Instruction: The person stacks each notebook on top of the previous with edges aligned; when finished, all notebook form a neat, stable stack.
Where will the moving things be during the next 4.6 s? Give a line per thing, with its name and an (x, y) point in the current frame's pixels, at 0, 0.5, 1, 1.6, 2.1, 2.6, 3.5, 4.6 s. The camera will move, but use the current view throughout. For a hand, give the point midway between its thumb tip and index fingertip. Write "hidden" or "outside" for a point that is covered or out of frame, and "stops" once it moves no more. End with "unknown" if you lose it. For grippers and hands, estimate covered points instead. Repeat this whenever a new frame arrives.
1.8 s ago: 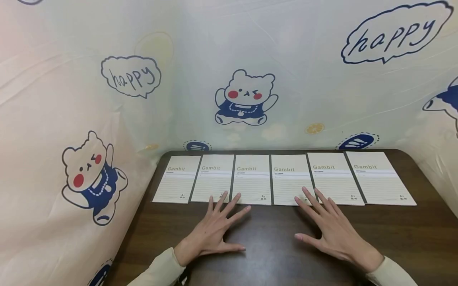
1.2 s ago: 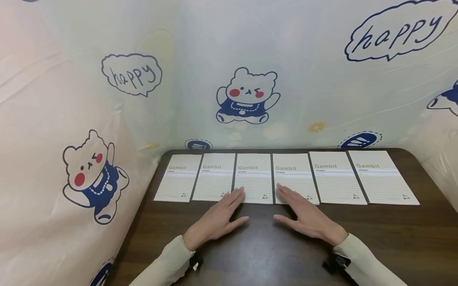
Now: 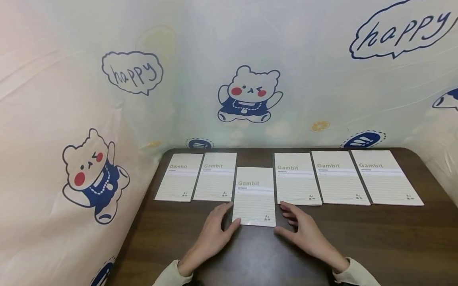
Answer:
white Gambit notebook: (254, 195) (254, 196) (255, 197) (267, 179) (298, 180) stops
left hand: (231, 212) (224, 206) (226, 213) (237, 197) (269, 194) (272, 192) (260, 193) (205, 203)
right hand: (270, 216) (274, 213) (270, 216) (285, 201) (314, 195) (314, 192) (291, 190) (221, 210)

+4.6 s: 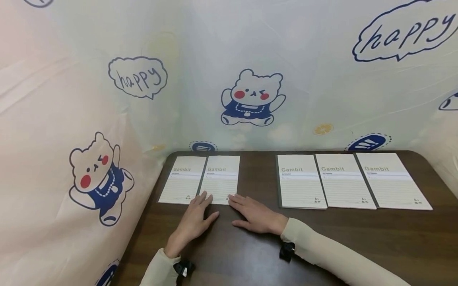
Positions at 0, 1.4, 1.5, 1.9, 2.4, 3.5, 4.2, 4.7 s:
white Gambit notebook: (220, 180) (231, 188) (232, 190) (236, 188) (259, 180) (301, 180) stops
left hand: (208, 205) (202, 198) (204, 199) (209, 197) (232, 190) (274, 189) stops
right hand: (224, 213) (248, 203) (247, 204) (250, 201) (275, 195) (318, 197) (316, 197) (315, 192)

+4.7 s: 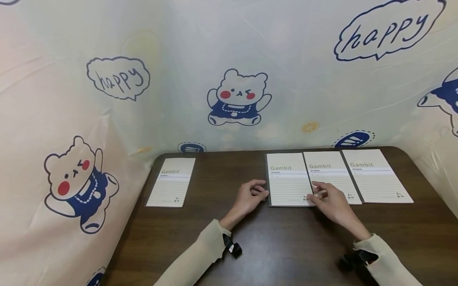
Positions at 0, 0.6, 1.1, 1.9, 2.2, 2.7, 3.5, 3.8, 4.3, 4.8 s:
white Gambit notebook: (171, 182) (171, 182) (171, 182) (171, 182) (171, 182) (182, 184) (218, 185) (224, 185) stops
left hand: (260, 188) (214, 195) (174, 199) (160, 205) (160, 205) (171, 207) (209, 213) (215, 214) (204, 202) (195, 196)
right hand: (303, 190) (255, 202) (217, 214) (174, 214) (174, 214) (186, 216) (228, 216) (234, 219) (233, 204) (239, 200)

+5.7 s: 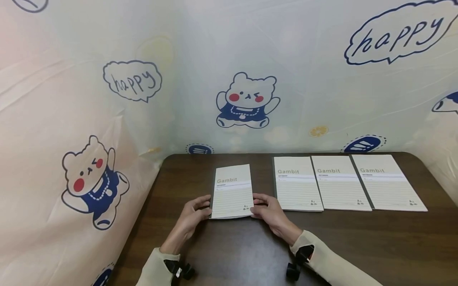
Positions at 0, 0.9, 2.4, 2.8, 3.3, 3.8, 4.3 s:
white Gambit notebook: (232, 191) (254, 184) (297, 182) stops
left hand: (204, 203) (225, 197) (269, 196) (272, 193) (302, 211) (328, 219) (328, 222)
right hand: (245, 203) (268, 199) (312, 198) (313, 198) (335, 201) (346, 209) (346, 212)

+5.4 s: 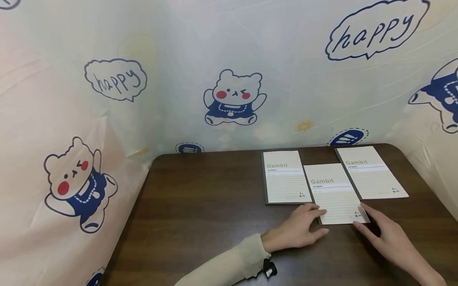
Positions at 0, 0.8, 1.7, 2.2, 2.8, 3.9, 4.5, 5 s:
white Gambit notebook: (335, 193) (336, 196) (341, 198) (322, 185) (293, 174) (284, 176) stops
left hand: (322, 222) (310, 211) (315, 216) (296, 205) (268, 192) (260, 192) (259, 189) (275, 187)
right hand: (351, 214) (363, 213) (363, 217) (343, 204) (310, 191) (300, 193) (300, 192) (315, 195)

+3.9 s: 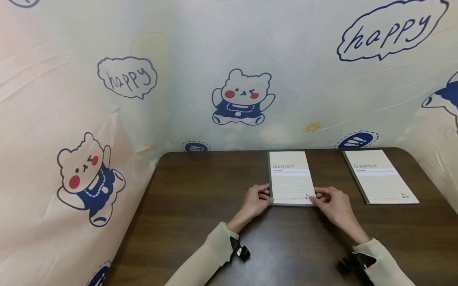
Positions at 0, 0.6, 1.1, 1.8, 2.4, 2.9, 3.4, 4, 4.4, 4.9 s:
white Gambit notebook: (379, 176) (379, 176) (379, 176) (379, 176) (379, 176) (380, 175) (376, 178) (358, 186) (350, 191) (351, 193)
left hand: (265, 192) (265, 190) (281, 188) (327, 201) (355, 207) (374, 215) (364, 218) (344, 230) (335, 238) (337, 215)
right hand: (307, 195) (307, 194) (322, 197) (360, 201) (392, 197) (386, 201) (380, 205) (361, 217) (352, 225) (363, 215)

